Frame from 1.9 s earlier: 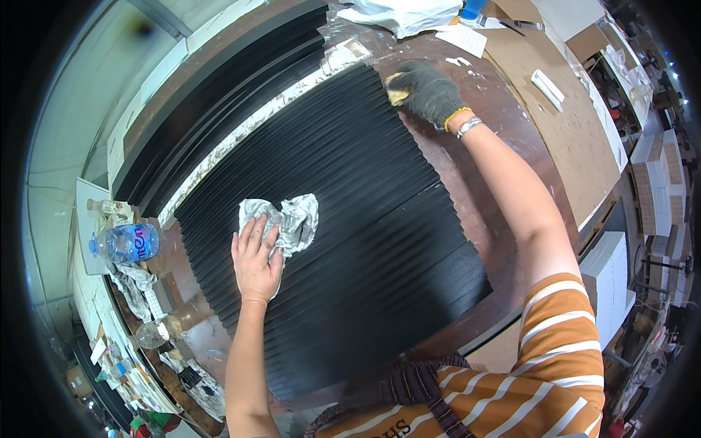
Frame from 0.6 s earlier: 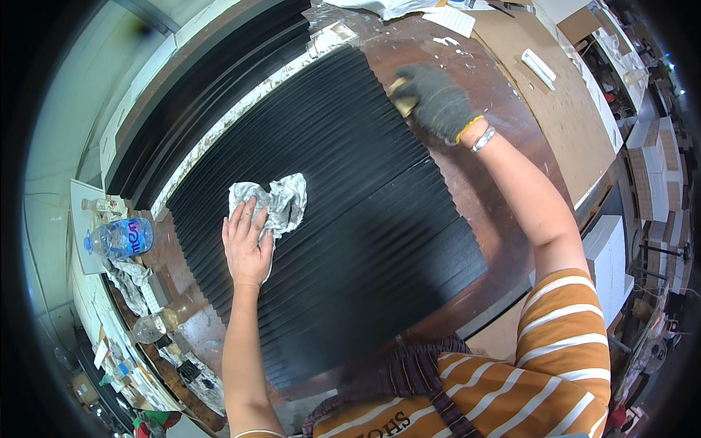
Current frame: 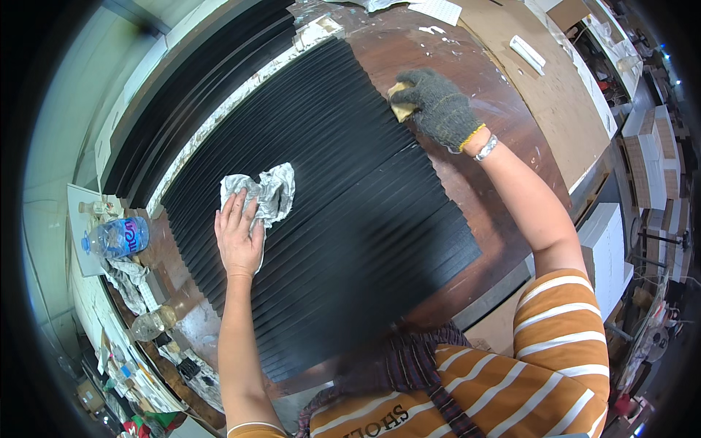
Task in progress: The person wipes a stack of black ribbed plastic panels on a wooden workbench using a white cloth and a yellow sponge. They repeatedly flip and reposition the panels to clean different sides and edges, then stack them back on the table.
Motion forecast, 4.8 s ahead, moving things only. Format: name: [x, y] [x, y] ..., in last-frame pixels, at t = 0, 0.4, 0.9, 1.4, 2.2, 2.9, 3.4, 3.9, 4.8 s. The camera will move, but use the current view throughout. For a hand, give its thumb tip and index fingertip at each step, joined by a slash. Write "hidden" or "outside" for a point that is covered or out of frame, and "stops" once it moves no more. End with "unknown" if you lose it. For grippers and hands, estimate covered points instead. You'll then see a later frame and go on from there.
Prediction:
stained white cloth: [261, 194] [259, 191] [258, 193] [256, 188] [251, 221] stops
yellow sponge: [401, 103] [392, 110] [436, 114] [453, 157] [276, 340] [221, 396] stops
left hand: [258, 223]/[254, 199] [256, 220]/[253, 198] [256, 219]/[254, 196] [255, 215]/[251, 193] [289, 353]/[251, 334] [216, 377]/[198, 376] unknown
right hand: [410, 113]/[398, 94] [399, 119]/[395, 112] [436, 124]/[429, 110] [446, 172]/[450, 146] [287, 363]/[271, 341] [346, 343]/[336, 326] [367, 342]/[363, 324] [366, 341]/[363, 326] [381, 327]/[378, 309]

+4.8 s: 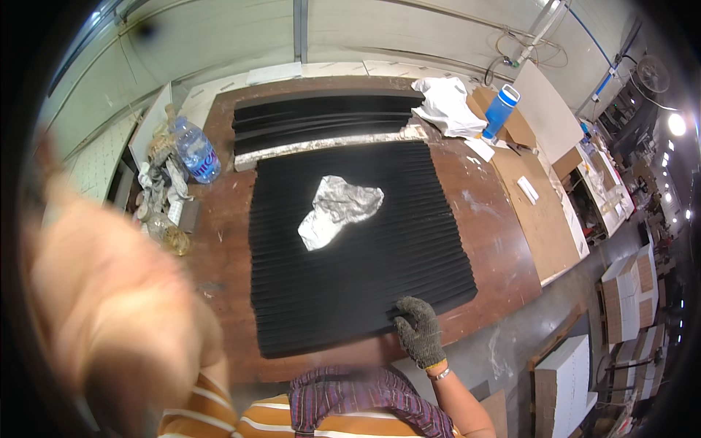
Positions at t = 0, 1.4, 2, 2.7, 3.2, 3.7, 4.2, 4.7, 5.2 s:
stained white cloth: [338, 209] [212, 273] [220, 288] [269, 299] [355, 270] [361, 292] [404, 293] [421, 293] [380, 299]
right hand: [399, 323]/[402, 307] [412, 242]/[423, 217] [410, 241]/[421, 214] [391, 327]/[398, 289] [385, 324]/[396, 287] [401, 323]/[413, 282] [444, 304]/[462, 267] stops

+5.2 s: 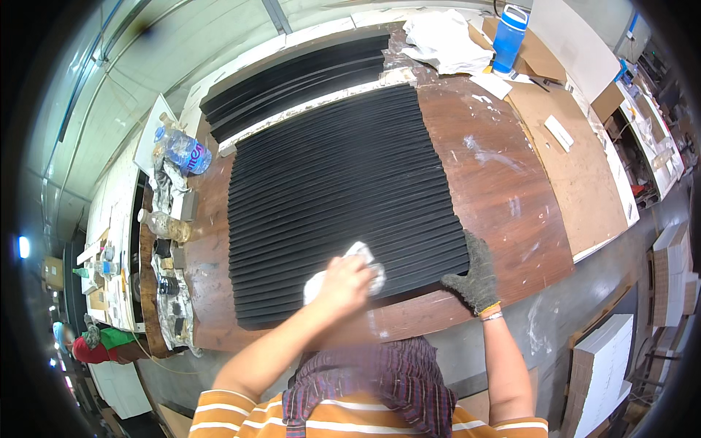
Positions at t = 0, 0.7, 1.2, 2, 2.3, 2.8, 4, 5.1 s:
stained white cloth: [356, 273] [214, 245] [212, 256] stops
yellow sponge: [180, 327] [180, 327] [187, 339] [264, 270] [381, 249] [368, 267] [440, 243] [314, 267]
left hand: [369, 283]/[377, 272] [225, 264]/[214, 248] [192, 341]/[185, 337] [246, 271]/[252, 261] [371, 262]/[383, 239] [348, 265]/[370, 267] [420, 244]/[439, 243] [293, 277]/[306, 267]
right hand: [443, 280]/[466, 234] [451, 276]/[472, 229] [485, 259]/[490, 221] [449, 270]/[473, 231] [441, 271]/[466, 232] [440, 271]/[465, 232] [443, 276]/[468, 231] [452, 275]/[472, 231]

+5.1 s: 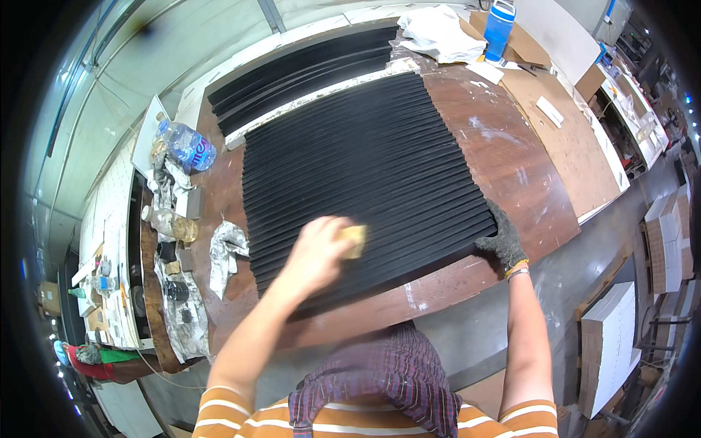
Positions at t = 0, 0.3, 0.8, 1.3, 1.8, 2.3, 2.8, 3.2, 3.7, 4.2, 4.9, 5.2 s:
stained white cloth: [227, 252] [227, 252] [227, 252] [231, 245] [329, 271] [429, 248] [416, 251] [280, 289] [384, 247] [268, 294] [267, 294] [309, 276]
yellow sponge: [353, 241] [377, 258] [189, 335] stops
left hand: [324, 259]/[339, 246] [363, 270]/[377, 259] [200, 341]/[193, 334] [247, 252]/[229, 233] [332, 263]/[336, 245] [408, 269]/[421, 258] [420, 278]/[418, 261] [269, 307]/[258, 289] [391, 258]/[400, 237] [264, 299]/[262, 288] [274, 287]/[275, 281] [313, 271]/[320, 269]
right hand: [474, 245]/[486, 202] [476, 245]/[487, 201] [487, 237]/[496, 196] [489, 238]/[495, 197] [472, 254]/[484, 199] [466, 251]/[477, 202] [468, 244]/[477, 199] [463, 227]/[476, 192] [466, 227]/[476, 193] [472, 221]/[480, 191] stops

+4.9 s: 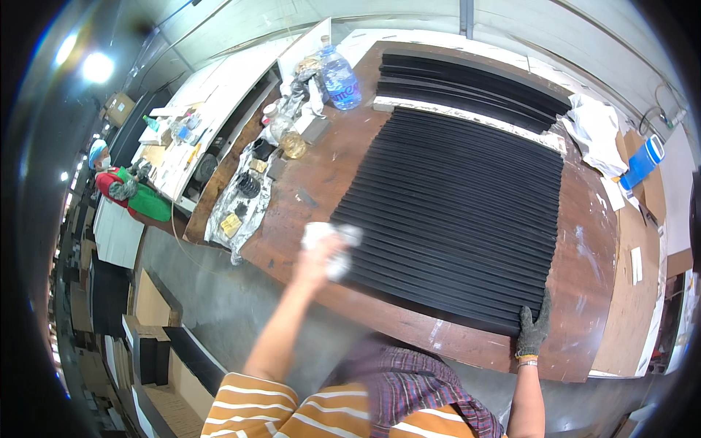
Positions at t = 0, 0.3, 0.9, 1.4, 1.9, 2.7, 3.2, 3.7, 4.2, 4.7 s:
stained white cloth: [332, 246] [377, 258] [442, 234] [565, 243] [320, 182] [390, 177] [545, 158] [414, 130] [464, 162] [428, 145]
left hand: [338, 244]/[342, 240] [379, 256]/[385, 258] [447, 228]/[461, 232] [567, 258]/[582, 251] [309, 181]/[316, 176] [368, 195]/[388, 189] [540, 167]/[553, 164] [398, 148]/[417, 146] [459, 183]/[476, 177] [426, 164]/[436, 160]
right hand: [523, 309]/[546, 291] [522, 310]/[544, 291] [519, 313]/[542, 297] [516, 318]/[538, 302] [515, 315]/[538, 298] [517, 249]/[541, 227] [518, 250]/[542, 227] [518, 253]/[543, 229] [523, 252]/[546, 228] [524, 253]/[546, 228]

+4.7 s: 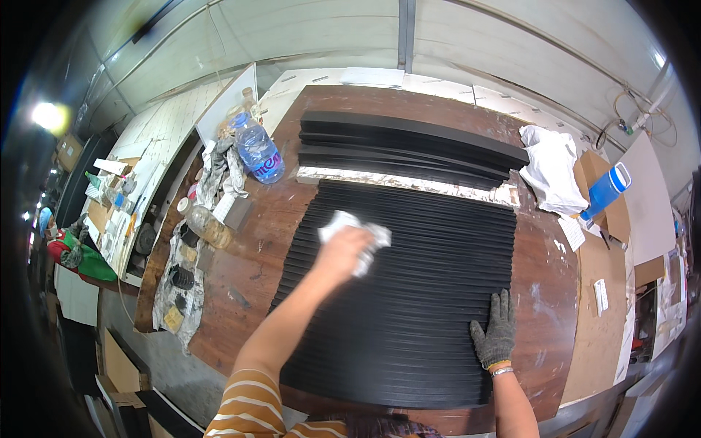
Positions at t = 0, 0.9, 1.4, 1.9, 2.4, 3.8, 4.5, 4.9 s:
stained white cloth: [357, 239] [264, 250] [264, 251] [272, 248] [249, 316] [254, 329] stops
yellow sponge: [173, 319] [173, 319] [173, 319] [173, 319] [173, 319] [347, 243] stops
left hand: [359, 248]/[370, 241] [278, 248]/[281, 239] [281, 250]/[283, 250] [286, 247]/[293, 243] [254, 320]/[258, 299] [342, 249]/[354, 245] stops

